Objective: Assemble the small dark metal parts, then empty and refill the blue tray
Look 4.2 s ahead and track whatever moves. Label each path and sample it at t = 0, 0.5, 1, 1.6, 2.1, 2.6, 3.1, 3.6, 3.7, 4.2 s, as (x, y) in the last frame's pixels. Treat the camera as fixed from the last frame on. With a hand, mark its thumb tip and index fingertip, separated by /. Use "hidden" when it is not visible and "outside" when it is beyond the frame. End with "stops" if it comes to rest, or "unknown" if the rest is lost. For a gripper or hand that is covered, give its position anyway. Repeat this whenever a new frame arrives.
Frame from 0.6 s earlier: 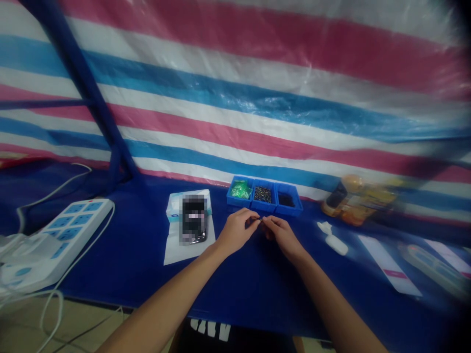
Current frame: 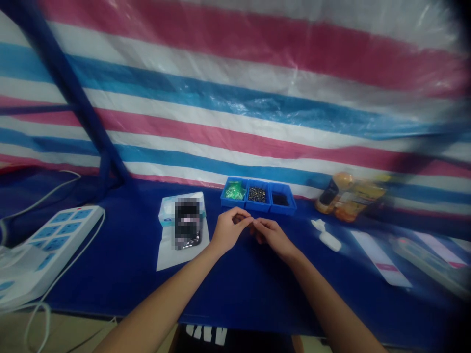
blue plastic tray: (258, 196) (258, 196) (258, 196) (258, 196) (258, 196) (258, 196) (258, 197) (265, 199) (266, 199) (262, 205)
pile of shiny black and brass parts: (257, 195) (257, 195) (257, 195) (257, 195) (257, 195) (257, 195) (257, 196) (265, 197) (266, 197) (263, 203)
left hand: (252, 218)/(250, 218) (254, 221)/(253, 221) (240, 215)/(235, 216) (234, 210)/(228, 210) (245, 220)/(244, 219) (245, 221)/(242, 208) (242, 217)/(242, 204) (239, 214)/(238, 202) (240, 214)/(238, 202) (228, 199)/(236, 204)
right hand: (254, 221)/(252, 232) (260, 215)/(259, 221) (256, 218)/(253, 218) (253, 221)/(250, 221) (254, 221)/(252, 221) (259, 216)/(264, 199) (261, 208)/(262, 204) (271, 208)/(273, 205) (273, 208)/(276, 204) (281, 216)/(280, 210)

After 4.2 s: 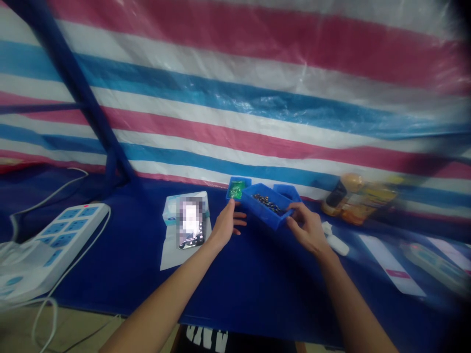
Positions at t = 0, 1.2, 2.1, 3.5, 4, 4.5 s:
blue plastic tray: (267, 206) (268, 215) (264, 216) stops
pile of shiny black and brass parts: (268, 204) (267, 217) (262, 215) stops
left hand: (232, 199)/(240, 204) (252, 208)/(251, 209) (249, 217)/(249, 206) (253, 213)/(240, 203) (257, 216)/(239, 203) (257, 217)/(239, 205)
right hand: (287, 218)/(286, 211) (290, 205)/(289, 205) (287, 210)/(283, 206) (266, 220)/(290, 209) stops

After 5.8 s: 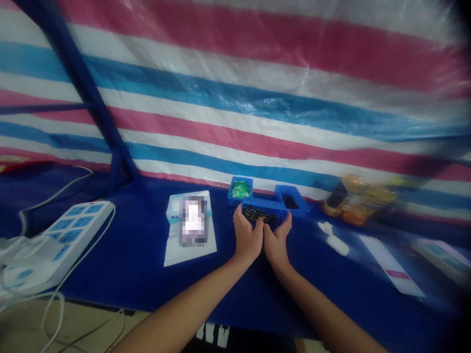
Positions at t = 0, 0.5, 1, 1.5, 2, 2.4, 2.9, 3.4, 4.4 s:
pile of shiny black and brass parts: (260, 216) (260, 217) (260, 219) (260, 219) (260, 220) (260, 221) (261, 221) (262, 222) (265, 238)
right hand: (265, 222)/(289, 211) (265, 223)/(289, 213) (266, 225)/(288, 212) (265, 224)/(288, 213) (265, 225)/(288, 214) (265, 226)/(288, 214) (266, 226)/(287, 215) (267, 227)/(286, 215) (284, 221)/(290, 214)

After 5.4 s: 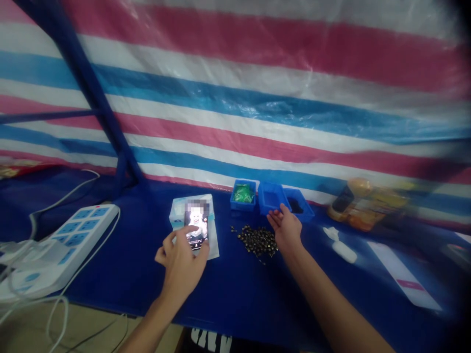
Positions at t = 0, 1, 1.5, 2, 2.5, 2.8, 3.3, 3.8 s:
blue plastic tray: (297, 205) (295, 205) (308, 205) (287, 204) (277, 215) (275, 216) (271, 220) (270, 218)
pile of matte black parts: (295, 205) (293, 205) (307, 205) (285, 203) (277, 214) (274, 215) (270, 221) (269, 219)
left hand: (203, 242)/(197, 232) (278, 224)/(272, 215) (271, 222)/(268, 214) (264, 238)/(260, 223) (274, 253)/(274, 234) (258, 229)/(259, 230) (255, 220)/(249, 203) (252, 219)/(247, 203)
right hand: (281, 205)/(283, 211) (304, 211)/(305, 220) (318, 212)/(321, 219) (305, 206)/(313, 217) (297, 213)/(308, 226) (294, 215)/(304, 227) (291, 215)/(299, 227) (292, 215)/(294, 221)

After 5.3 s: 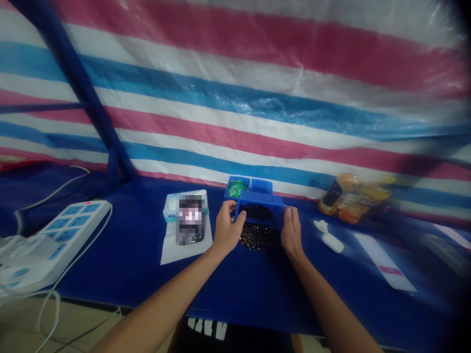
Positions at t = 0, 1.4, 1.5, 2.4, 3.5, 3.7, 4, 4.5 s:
pile of matte black parts: (258, 213) (259, 215) (258, 215) (259, 219) (259, 227) stops

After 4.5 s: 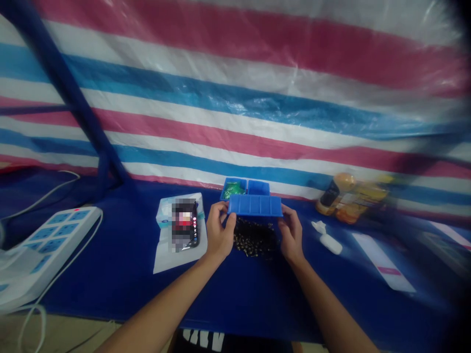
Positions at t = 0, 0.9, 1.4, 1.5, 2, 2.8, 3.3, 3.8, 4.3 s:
blue plastic tray: (255, 206) (288, 199) (282, 198) stops
blue plastic tray: (233, 190) (233, 190) (233, 190) (233, 190) (231, 188) (310, 212) (310, 221) (299, 220) (298, 217)
pile of small green parts: (233, 190) (233, 190) (233, 190) (233, 190) (230, 188) (306, 211) (306, 221) (290, 224) (274, 227)
left hand: (233, 213)/(230, 211) (237, 213)/(239, 207) (236, 207)/(230, 196) (235, 207)/(231, 198) (233, 200)/(228, 197) (272, 234)/(266, 205) (259, 242)/(254, 220) (255, 223)/(251, 214) (255, 226)/(252, 214)
right hand: (280, 220)/(278, 210) (294, 206)/(293, 211) (288, 214)/(291, 223) (285, 214)/(288, 225) (289, 210)/(290, 220) (331, 207)/(309, 199) (334, 220)/(317, 209) (315, 218)/(306, 212) (301, 216)/(303, 204)

